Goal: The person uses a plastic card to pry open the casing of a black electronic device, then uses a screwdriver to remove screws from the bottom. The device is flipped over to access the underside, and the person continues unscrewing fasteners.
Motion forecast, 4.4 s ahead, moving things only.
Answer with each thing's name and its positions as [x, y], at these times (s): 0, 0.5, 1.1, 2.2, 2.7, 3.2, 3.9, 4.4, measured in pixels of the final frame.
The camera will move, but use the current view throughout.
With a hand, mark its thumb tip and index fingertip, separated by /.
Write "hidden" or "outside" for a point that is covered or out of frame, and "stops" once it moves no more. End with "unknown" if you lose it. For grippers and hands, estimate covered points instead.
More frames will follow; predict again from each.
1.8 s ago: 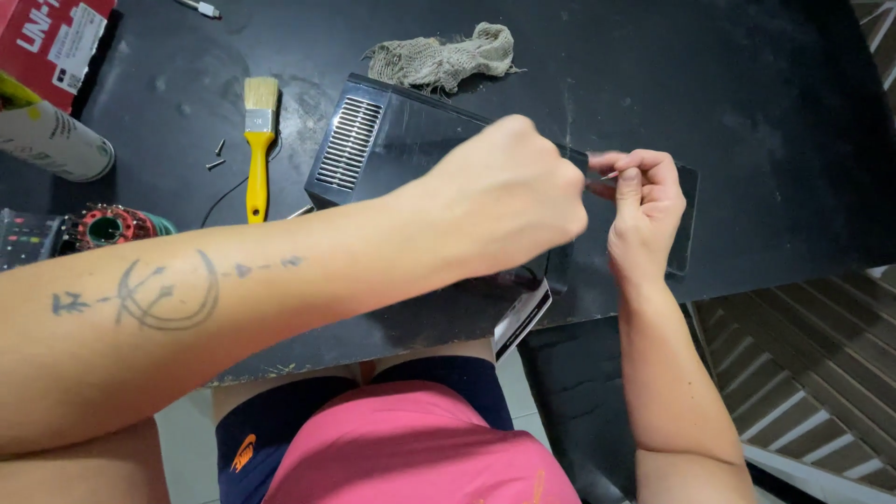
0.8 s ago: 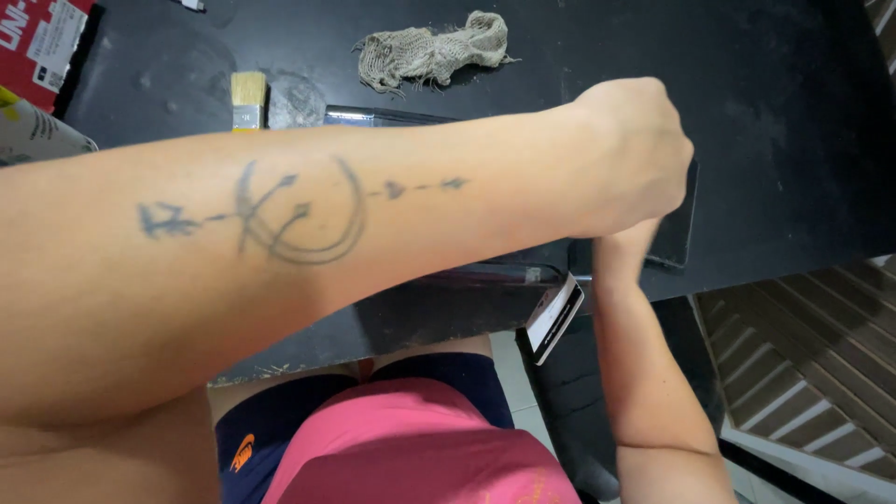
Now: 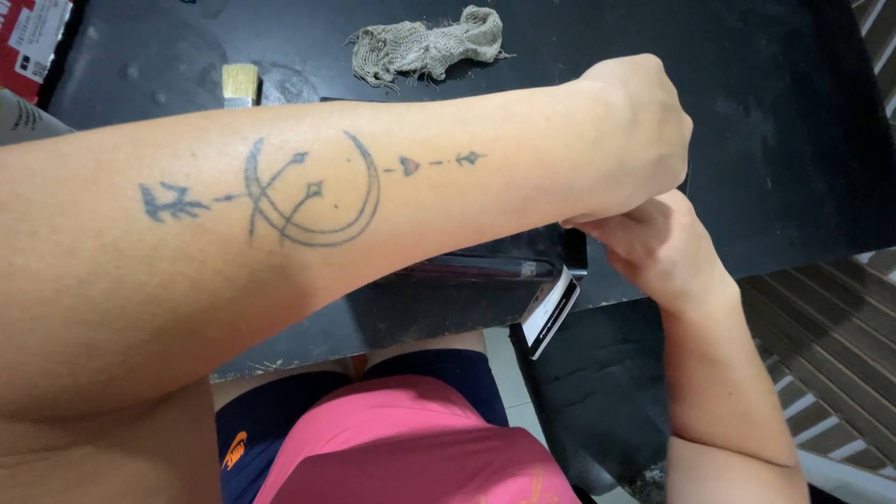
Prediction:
black electronic device: [462, 266] [452, 251] [473, 203] [501, 205] [488, 193] [482, 195] [478, 192] [462, 173]
small red-orange screwdriver: hidden hidden hidden hidden hidden [553, 129] [540, 169] [531, 199]
left hand: [610, 196]/[604, 185] [595, 173]/[580, 184] [538, 101]/[515, 134] [609, 122]/[592, 140] [531, 115]/[524, 130] [529, 133]/[552, 129] [591, 126]/[584, 130] [510, 203]/[523, 194]
right hand: [597, 209]/[574, 208] [578, 213]/[554, 221] [563, 215]/[561, 224] [594, 213]/[568, 214] [581, 211]/[568, 221] [568, 211]/[558, 219] [582, 195]/[573, 209] [573, 173]/[568, 184]

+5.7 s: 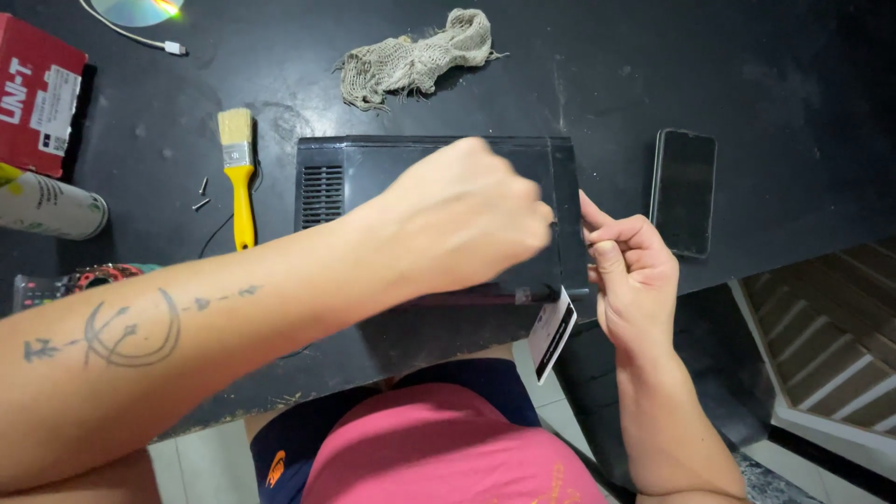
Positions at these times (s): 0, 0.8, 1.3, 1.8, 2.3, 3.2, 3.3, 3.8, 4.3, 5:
black electronic device: [441, 221] [442, 226] [442, 226] [442, 226] [442, 226] [428, 218] [428, 218] [420, 219] [411, 213] [419, 209]
red and white plastic card: [552, 333] [552, 333] [552, 333] [550, 332] [552, 320] [573, 287] [574, 289] [560, 290] [565, 282] [555, 249]
small red-orange screwdriver: hidden [384, 413] [240, 320] [252, 292] [249, 298] [245, 308] stops
left hand: [513, 221]/[498, 234] [415, 434]/[400, 423] [235, 337]/[234, 326] [261, 308]/[234, 302] [274, 347]/[240, 326] [456, 309]/[450, 270] [454, 306]/[449, 269] [436, 296]/[446, 269] [467, 316]/[438, 261] [450, 287]/[488, 217]
right hand: [596, 234]/[591, 245] [427, 434]/[414, 443] [364, 420]/[377, 405] [553, 333]/[562, 333] [545, 314]/[540, 328] [556, 293]/[568, 311] [554, 295]/[572, 305] [567, 271]/[580, 288] [540, 287]/[560, 279] [562, 243]/[575, 265]

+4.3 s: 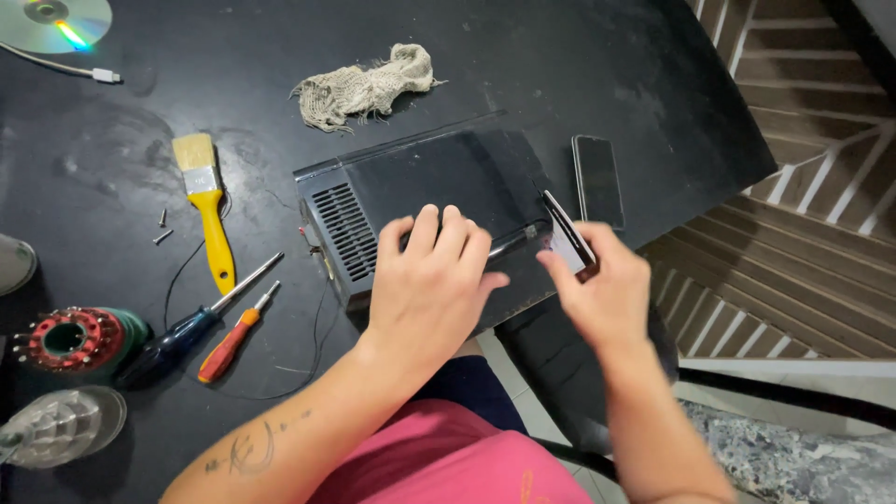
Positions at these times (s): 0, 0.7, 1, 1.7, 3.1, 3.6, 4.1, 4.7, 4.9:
black electronic device: [424, 200] [420, 201] [418, 202] [411, 201] [409, 203] [407, 204] [405, 203] [400, 183] [397, 177]
red and white plastic card: [567, 235] [557, 209] [554, 202] [545, 179] [532, 136] [529, 131] [520, 123] [511, 182] [511, 182]
left hand: [500, 275]/[474, 227] [469, 260]/[502, 189] [466, 255]/[500, 190] [463, 250]/[494, 188] [468, 244]/[496, 195] [466, 247]/[493, 194] [468, 246]/[494, 192] [471, 295]/[462, 196] [555, 243]/[485, 211]
right hand: [547, 244]/[562, 234] [565, 200]/[573, 220] [562, 186]/[560, 198] [538, 159]/[556, 173] [522, 139]/[540, 154] [517, 134]/[546, 156] [506, 128]/[537, 146] [533, 241]/[534, 147] [544, 201]/[513, 119]

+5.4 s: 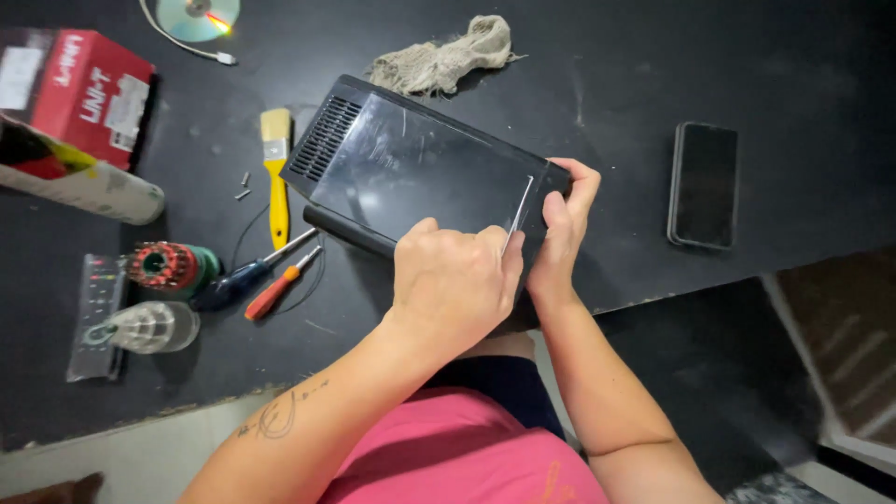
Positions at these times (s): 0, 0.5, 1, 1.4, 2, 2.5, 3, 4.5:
red and white plastic card: [518, 217] [512, 219] [519, 224] [546, 231] [521, 197] [518, 179] [525, 175] hidden
left hand: [517, 240]/[485, 265] [527, 242]/[483, 268] [521, 250]/[484, 271] [499, 262]/[492, 278] [523, 226]/[476, 244] [515, 210]/[481, 230] [515, 208]/[486, 222] [540, 197]/[528, 174]
right hand: [552, 194]/[556, 161] [555, 197]/[563, 165] [552, 201]/[559, 168] [546, 205]/[558, 170] [549, 201]/[558, 167] [552, 200]/[559, 164] [549, 202]/[554, 169] [462, 316]/[530, 240]

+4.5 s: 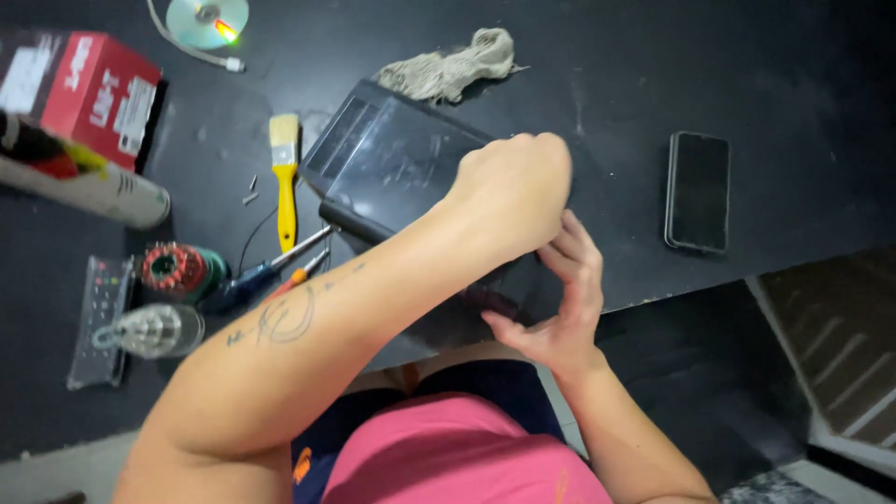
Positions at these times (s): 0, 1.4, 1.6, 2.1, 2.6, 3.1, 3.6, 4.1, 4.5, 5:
black electronic device: [437, 193] [434, 201] [444, 214] [428, 195] [423, 198] [437, 206] [436, 198] [429, 203] [464, 210] [456, 221]
red and white plastic card: hidden [522, 214] [493, 154] [412, 268] [405, 264] [264, 226] [290, 229] stops
left hand: [548, 200]/[536, 179] [540, 183]/[525, 177] [496, 129]/[494, 143] [396, 258]/[388, 267] [384, 255]/[389, 251] [248, 207]/[231, 221] [266, 207]/[235, 185] [307, 217]/[293, 187] [349, 232]/[328, 205] [360, 290]/[331, 263]
right hand: [476, 316]/[540, 241] [479, 314]/[543, 250] [487, 312]/[546, 253] [465, 315]/[520, 236] [460, 317]/[503, 242] [507, 233]/[510, 235] [597, 206]/[580, 211] [525, 229]/[560, 174] [530, 242]/[602, 163] [510, 323]/[597, 255]

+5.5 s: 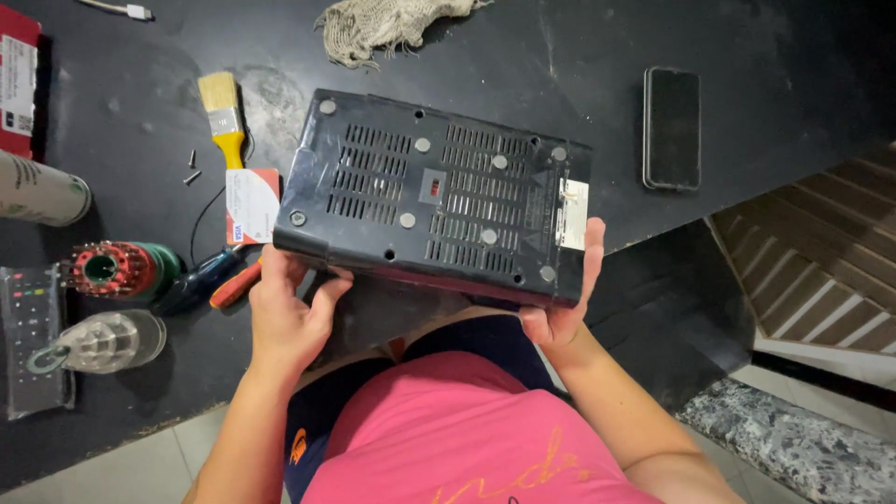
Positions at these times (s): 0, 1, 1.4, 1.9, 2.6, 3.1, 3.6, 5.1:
black electronic device: [434, 199] [431, 179] [432, 179] [436, 173] [472, 158] [456, 172] [442, 171] [440, 184]
small red-orange screwdriver: [239, 284] [239, 284] [239, 284] [239, 284] [231, 285] [246, 274] [460, 343] [486, 351]
left hand: [350, 273]/[314, 256] [350, 257]/[312, 242] [342, 259]/[309, 240] [335, 265]/[303, 234] [244, 297]/[227, 301] [261, 290]/[243, 284] [445, 379]/[462, 337] [482, 370]/[498, 350]
right hand: [530, 314]/[608, 246] [517, 288]/[589, 224] [516, 293]/[588, 228] [511, 282]/[574, 230] [590, 145]/[589, 117] [571, 161]/[571, 129] [562, 135]/[558, 122] [562, 174]/[558, 158]

